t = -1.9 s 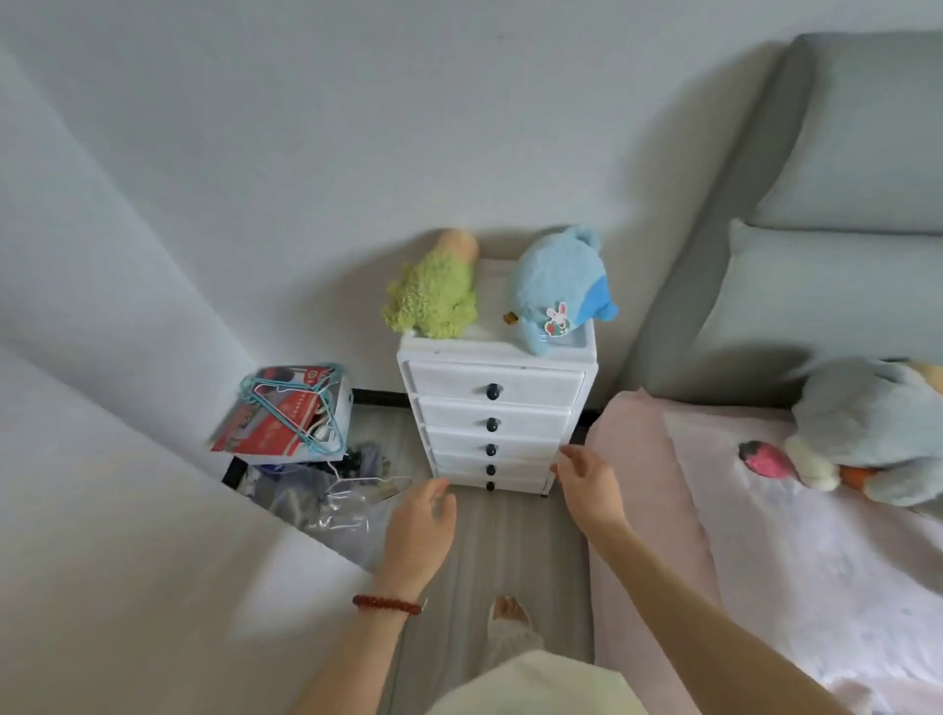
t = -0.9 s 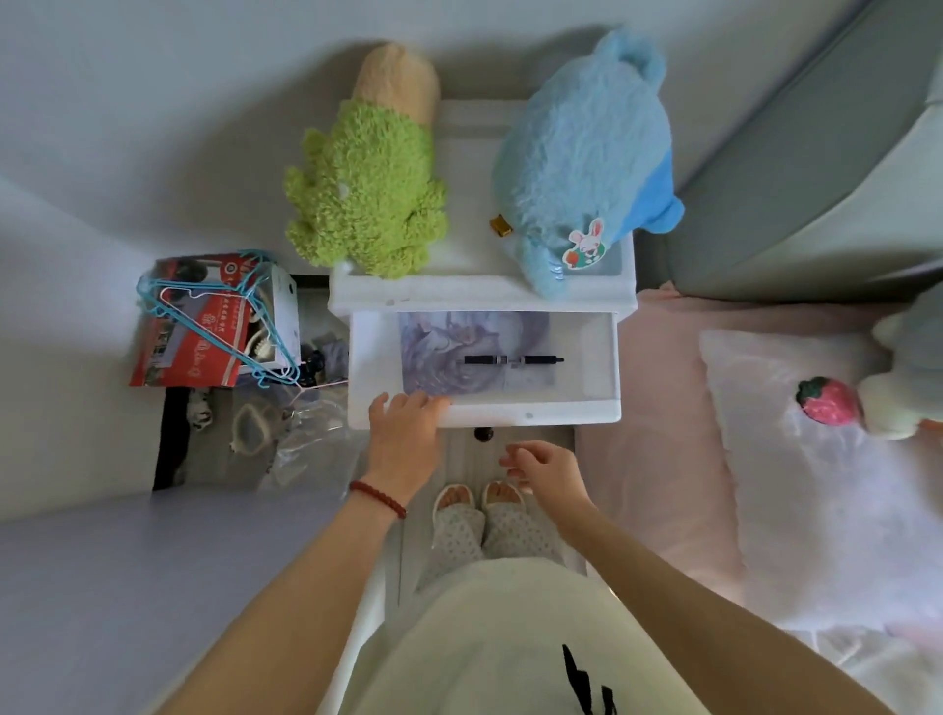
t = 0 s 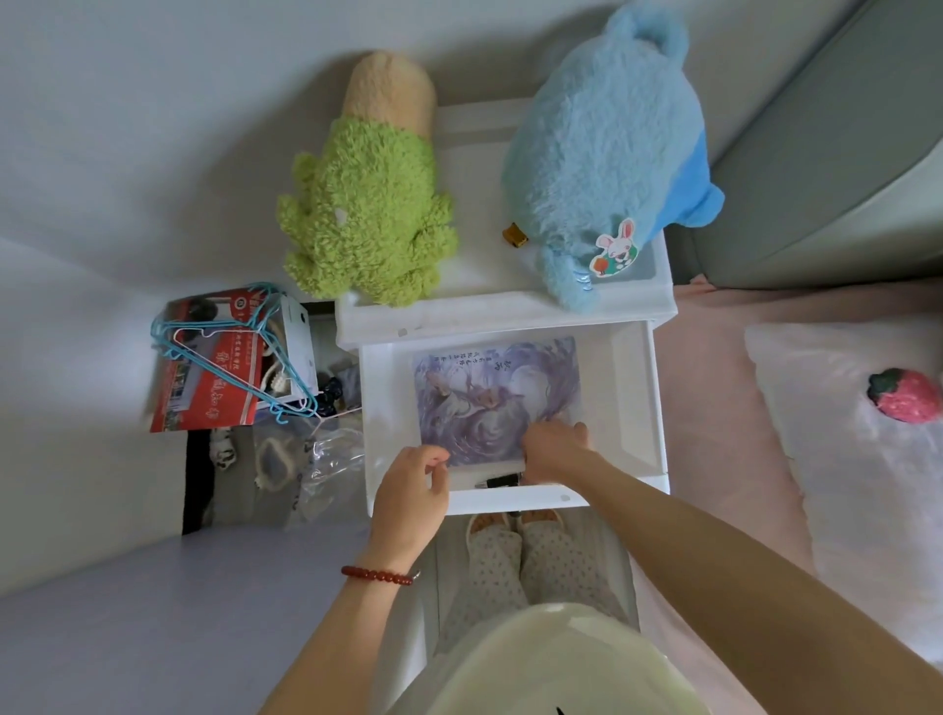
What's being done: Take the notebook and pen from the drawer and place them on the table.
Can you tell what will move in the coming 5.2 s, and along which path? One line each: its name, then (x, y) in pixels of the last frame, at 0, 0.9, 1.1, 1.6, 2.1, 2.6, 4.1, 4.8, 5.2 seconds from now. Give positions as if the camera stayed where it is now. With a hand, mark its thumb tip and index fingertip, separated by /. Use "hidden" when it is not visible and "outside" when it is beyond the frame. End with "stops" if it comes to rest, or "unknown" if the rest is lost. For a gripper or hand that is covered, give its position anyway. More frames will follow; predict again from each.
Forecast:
white plastic drawer with black knob: (511, 417) (511, 417) (511, 417) (511, 417) (511, 417) (511, 417) (496, 350) (538, 509) hidden
purple patterned notebook: (497, 401) (525, 366) (525, 364) (529, 382) (533, 394) (552, 457) (199, 345) hidden hidden
black pen: (516, 479) (535, 444) (538, 435) (548, 441) (543, 427) (535, 420) (267, 355) hidden hidden
left hand: (436, 461)/(448, 453) (484, 400)/(478, 343) (474, 408)/(471, 345) (476, 417)/(469, 380) (465, 423)/(473, 386) (541, 417)/(506, 401) (296, 387)/(278, 351) (889, 555)/(800, 496) unknown
right hand: (528, 469)/(530, 463) (550, 472)/(547, 427) (567, 461)/(573, 451) (576, 447)/(584, 434) (566, 439)/(568, 426) (548, 424)/(545, 408) (529, 380)/(481, 357) outside unknown

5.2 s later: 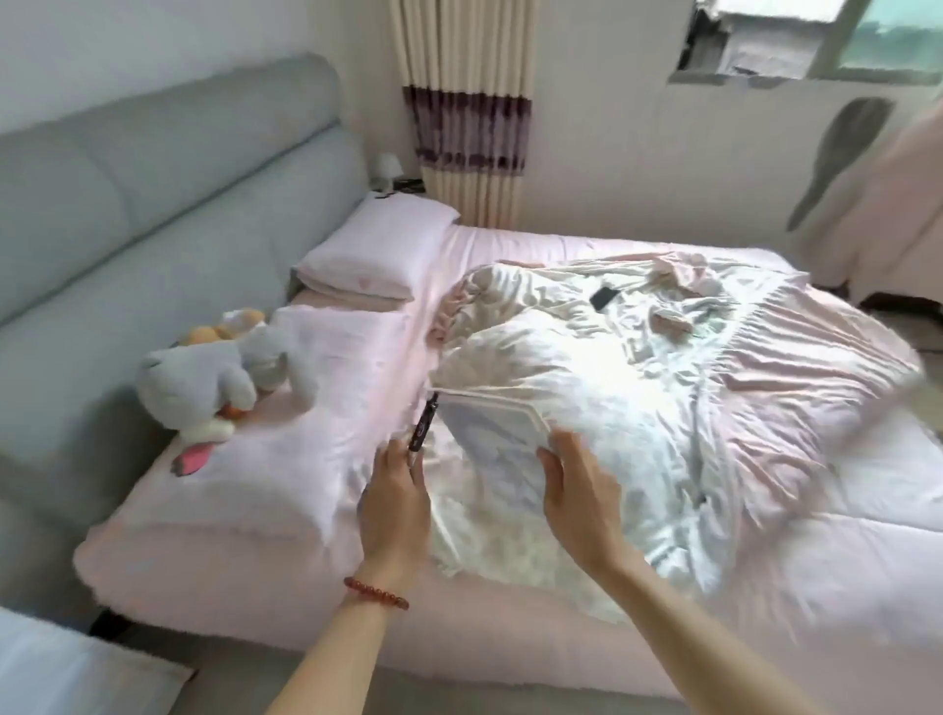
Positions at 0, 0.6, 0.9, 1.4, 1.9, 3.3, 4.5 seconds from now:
purple patterned notebook: (498, 445) outside outside outside outside outside outside
black pen: (420, 431) outside outside outside outside outside outside
left hand: (413, 448)/(408, 433) outside outside outside outside outside outside
right hand: (548, 448)/(549, 444) outside outside outside outside outside outside

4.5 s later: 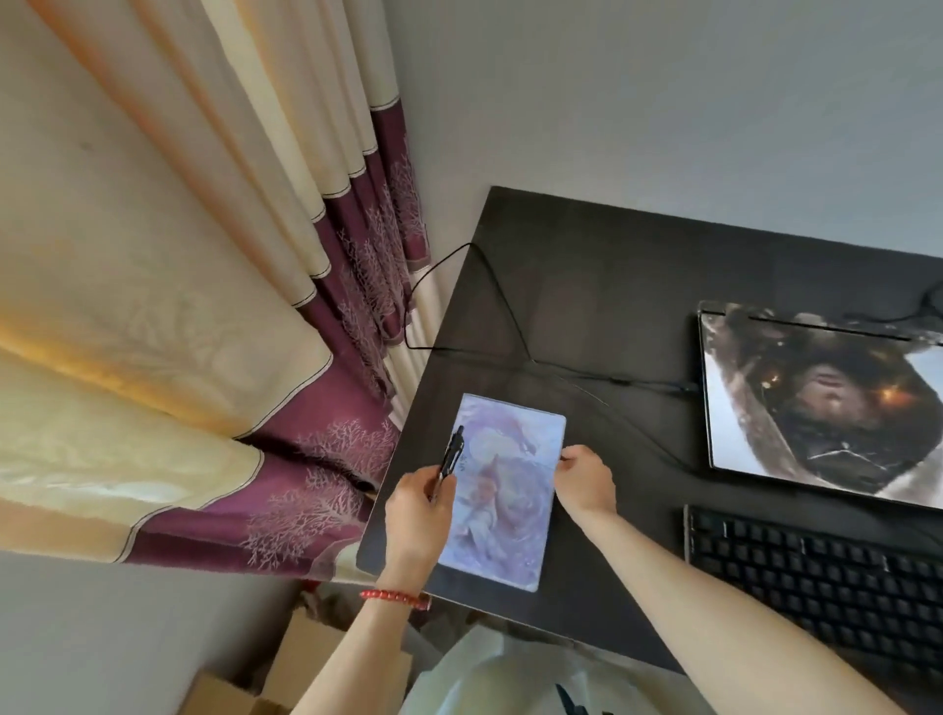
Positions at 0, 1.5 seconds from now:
black pen: (446, 463) (561, 504)
left hand: (446, 475)/(439, 502) (530, 521)/(509, 460)
right hand: (564, 463)/(557, 458) (573, 507)/(564, 489)

